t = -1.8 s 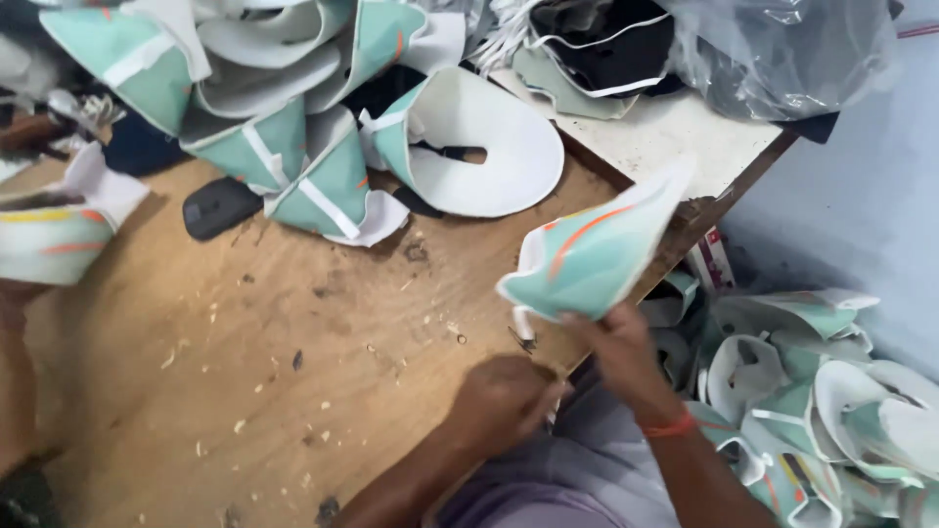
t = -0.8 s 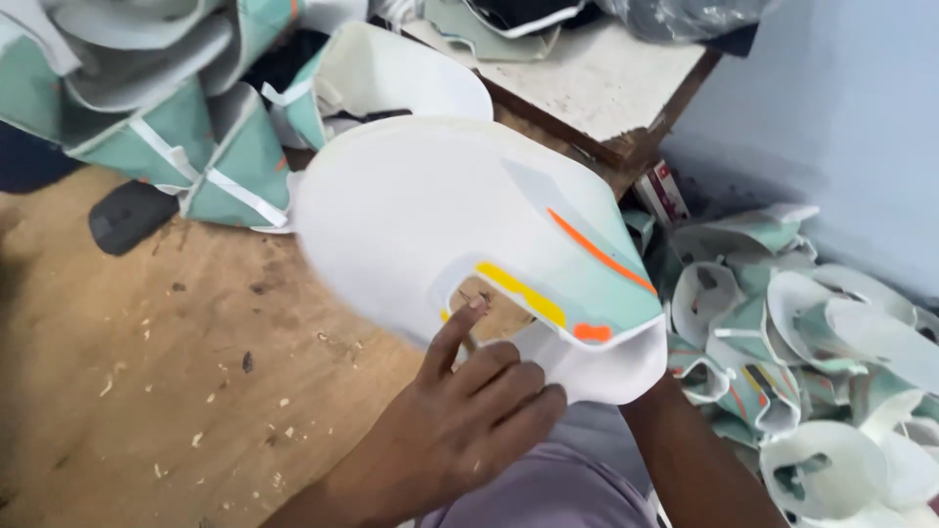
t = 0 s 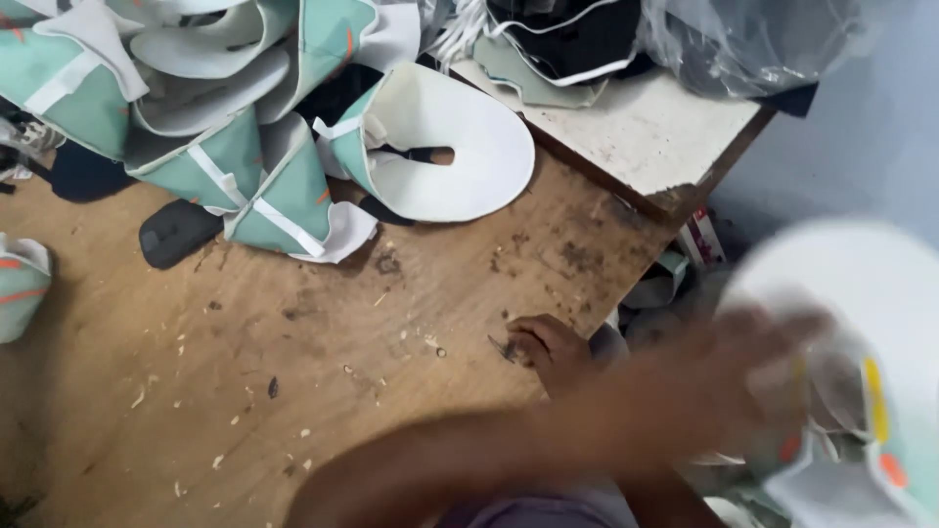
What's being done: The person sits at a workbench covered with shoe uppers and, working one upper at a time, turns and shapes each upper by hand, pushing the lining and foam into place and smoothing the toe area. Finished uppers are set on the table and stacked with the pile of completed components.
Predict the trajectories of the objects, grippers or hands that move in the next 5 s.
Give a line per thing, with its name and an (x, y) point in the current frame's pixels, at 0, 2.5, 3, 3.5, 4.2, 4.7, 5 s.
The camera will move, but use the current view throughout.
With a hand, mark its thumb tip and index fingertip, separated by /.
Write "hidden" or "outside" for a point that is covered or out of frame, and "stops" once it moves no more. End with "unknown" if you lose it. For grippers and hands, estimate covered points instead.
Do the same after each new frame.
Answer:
mint and white shoe upper: hidden outside outside (289, 16) (402, 354) (469, 362) (511, 381)
mint and white shoe upper: hidden outside outside outside (479, 163) stops
left hand: (703, 390)/(754, 368) outside outside outside (390, 398)/(378, 322) (417, 401)/(421, 345) (469, 447)/(478, 410)

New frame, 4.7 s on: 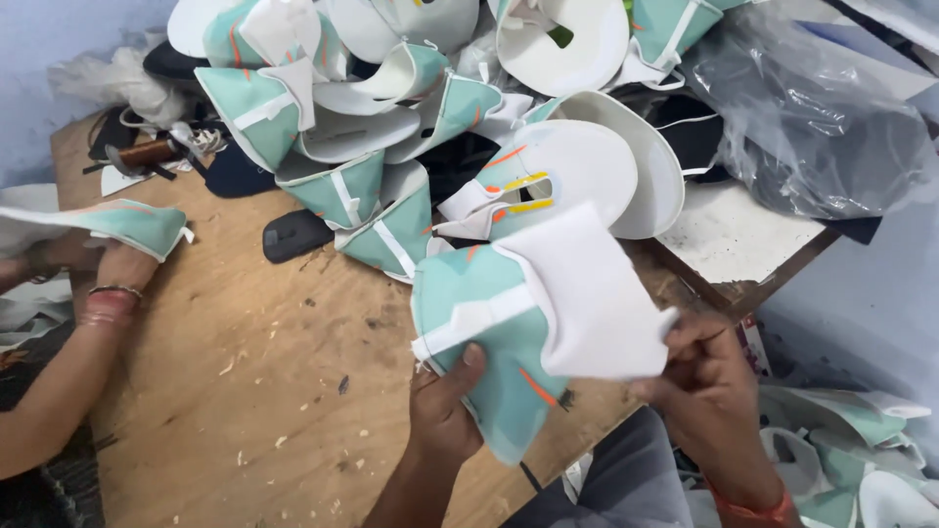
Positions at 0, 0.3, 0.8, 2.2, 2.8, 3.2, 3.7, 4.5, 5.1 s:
mint and white shoe upper: (521, 330) (556, 355) (581, 360) (585, 396) (597, 381) (436, 269) (599, 307) (606, 315) (555, 312)
left hand: (473, 348)/(482, 309) (507, 411)/(520, 382) (539, 443)/(563, 425) (589, 423)/(591, 394) (574, 421)/(583, 405) (531, 333)/(549, 293) (586, 370)/(565, 327) (581, 375)/(569, 331) (584, 361)/(577, 333)
right hand: (641, 378)/(678, 337) (708, 418)/(656, 345) (700, 346)/(663, 352) (631, 440)/(625, 388) (651, 426)/(642, 374) (602, 419)/(593, 397) (604, 329)/(601, 310) (595, 341)/(600, 323) (543, 320)/(542, 301)

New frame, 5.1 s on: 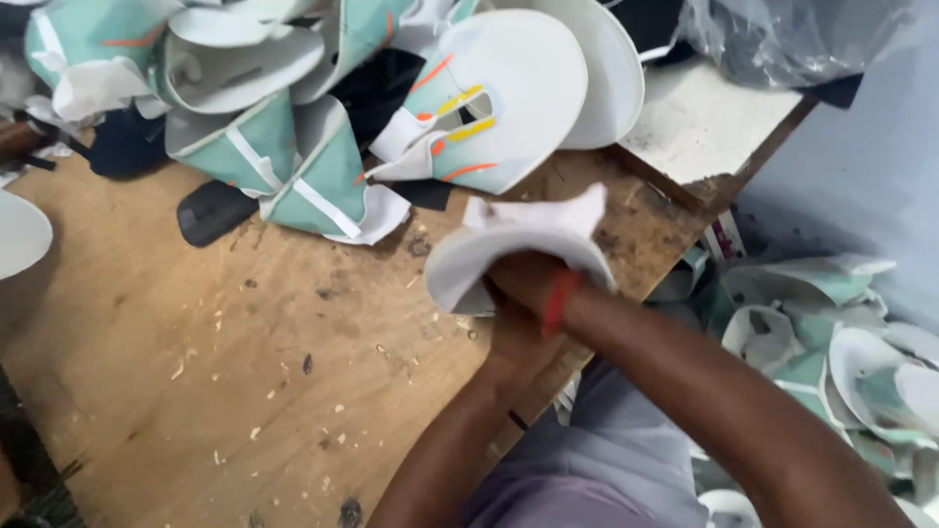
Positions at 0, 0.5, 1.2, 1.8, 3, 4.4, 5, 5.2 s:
mint and white shoe upper: (521, 252) (583, 213) (559, 278) (573, 259) (529, 250) (572, 295) (573, 271) (546, 248)
left hand: (560, 300)/(548, 272) (563, 299)/(552, 261) (587, 321)/(582, 286) (560, 298)/(558, 274) (528, 257)/(528, 243) (560, 289)/(565, 264) (590, 298)/(588, 259) (563, 278)/(564, 257)
right hand: (510, 263)/(506, 242) (544, 248)/(539, 227) (560, 280)/(553, 273) (567, 284)/(564, 278) (560, 287)/(548, 263) (582, 283)/(572, 250) (553, 293)/(547, 259) (545, 318)/(535, 289)

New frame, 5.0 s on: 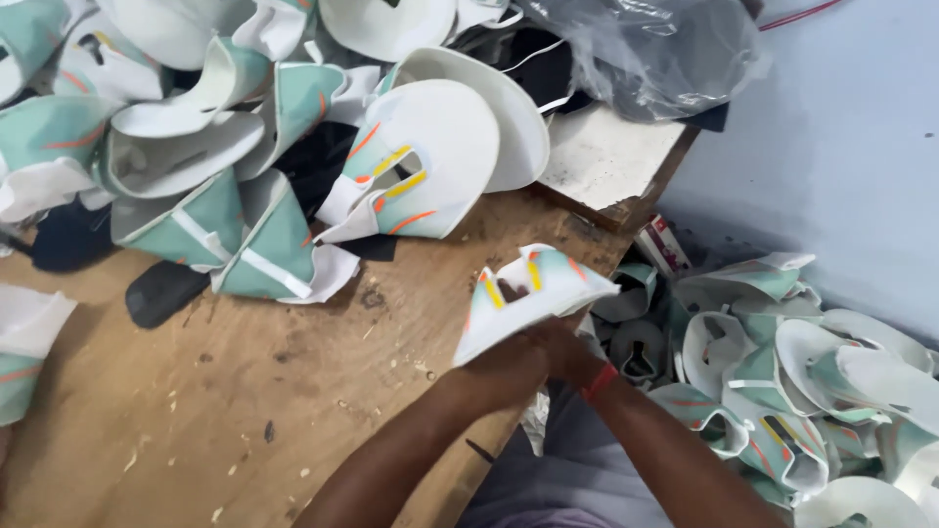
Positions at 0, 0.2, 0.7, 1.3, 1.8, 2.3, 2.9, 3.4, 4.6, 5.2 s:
mint and white shoe upper: (528, 301) (502, 283) (466, 321) (463, 320) (467, 315) (468, 317) (491, 297) (549, 283) (534, 297) (524, 305)
left hand: (546, 324)/(539, 288) (519, 308)/(519, 289) (482, 329)/(484, 280) (501, 307)/(495, 282) (486, 342)/(482, 304) (531, 389)/(524, 345) (505, 323)/(477, 281) (500, 274)/(496, 260) (496, 328)/(477, 287) (469, 332)/(468, 293)
right hand: (514, 324)/(505, 293) (510, 348)/(498, 322) (505, 322)/(499, 294) (521, 312)/(512, 294) (498, 366)/(502, 322) (481, 348)/(472, 319) (529, 336)/(527, 336) (547, 321)/(526, 287) (519, 320)/(506, 291) (488, 308)/(478, 299)

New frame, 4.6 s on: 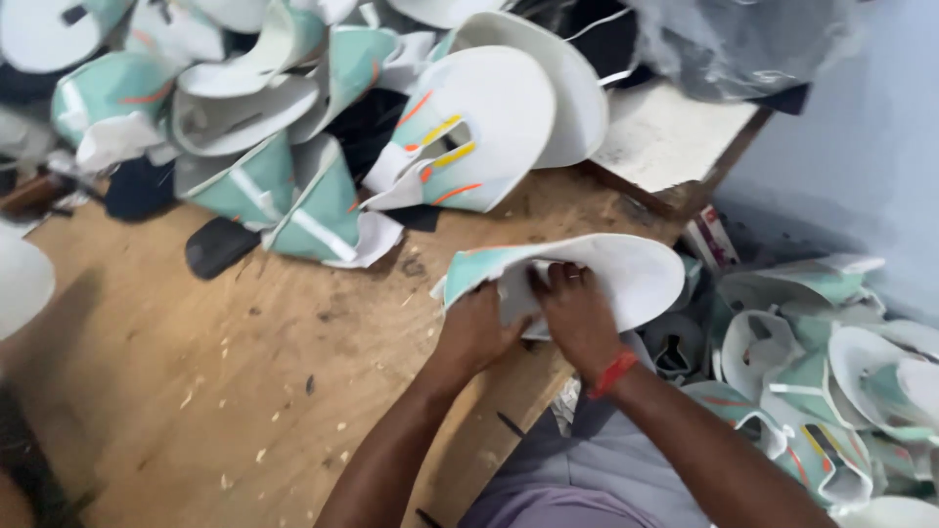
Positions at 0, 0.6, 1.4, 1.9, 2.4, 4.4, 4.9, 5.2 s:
mint and white shoe upper: (565, 279) (554, 287) (608, 275) (619, 286) (619, 280) hidden hidden hidden
left hand: (524, 307)/(507, 265) (495, 309)/(497, 270) (533, 307)/(559, 267) (571, 348)/(558, 281) (578, 387)/(569, 312) unknown
right hand: (548, 301)/(537, 271) (517, 287)/(507, 278) (573, 265)/(570, 248) (589, 302)/(570, 283) (577, 278)/(565, 263) unknown

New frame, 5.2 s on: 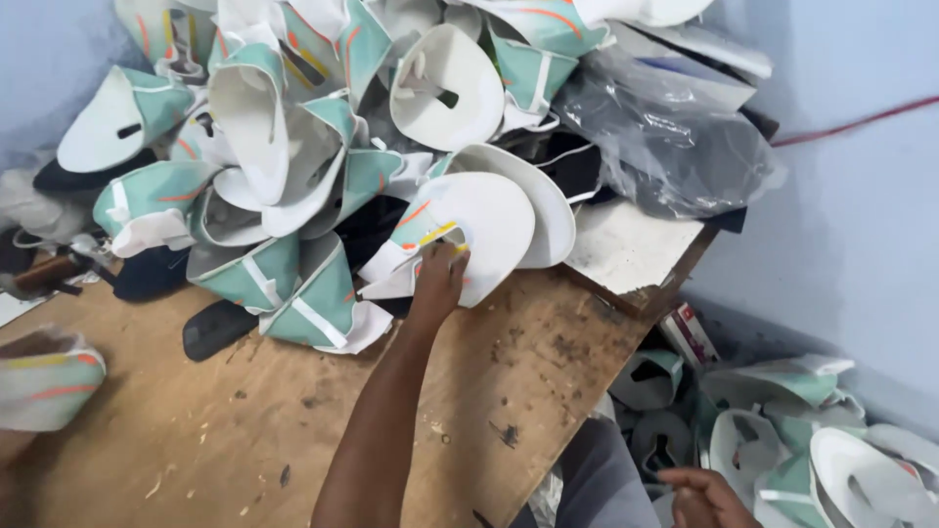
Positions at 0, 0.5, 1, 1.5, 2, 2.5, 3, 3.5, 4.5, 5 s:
mint and white shoe upper: (458, 238) (533, 396) (536, 483) (564, 484) (562, 499) (535, 512) (469, 372) (515, 380) (530, 346) (545, 323)
left hand: (467, 260)/(459, 249) (518, 392)/(493, 391) (481, 402)/(477, 372) (303, 344)/(308, 342) (494, 390)/(510, 355) (475, 380)/(499, 360) (504, 432)/(506, 420) (508, 395)/(514, 372) (529, 408)/(517, 371) (528, 401)/(515, 363)

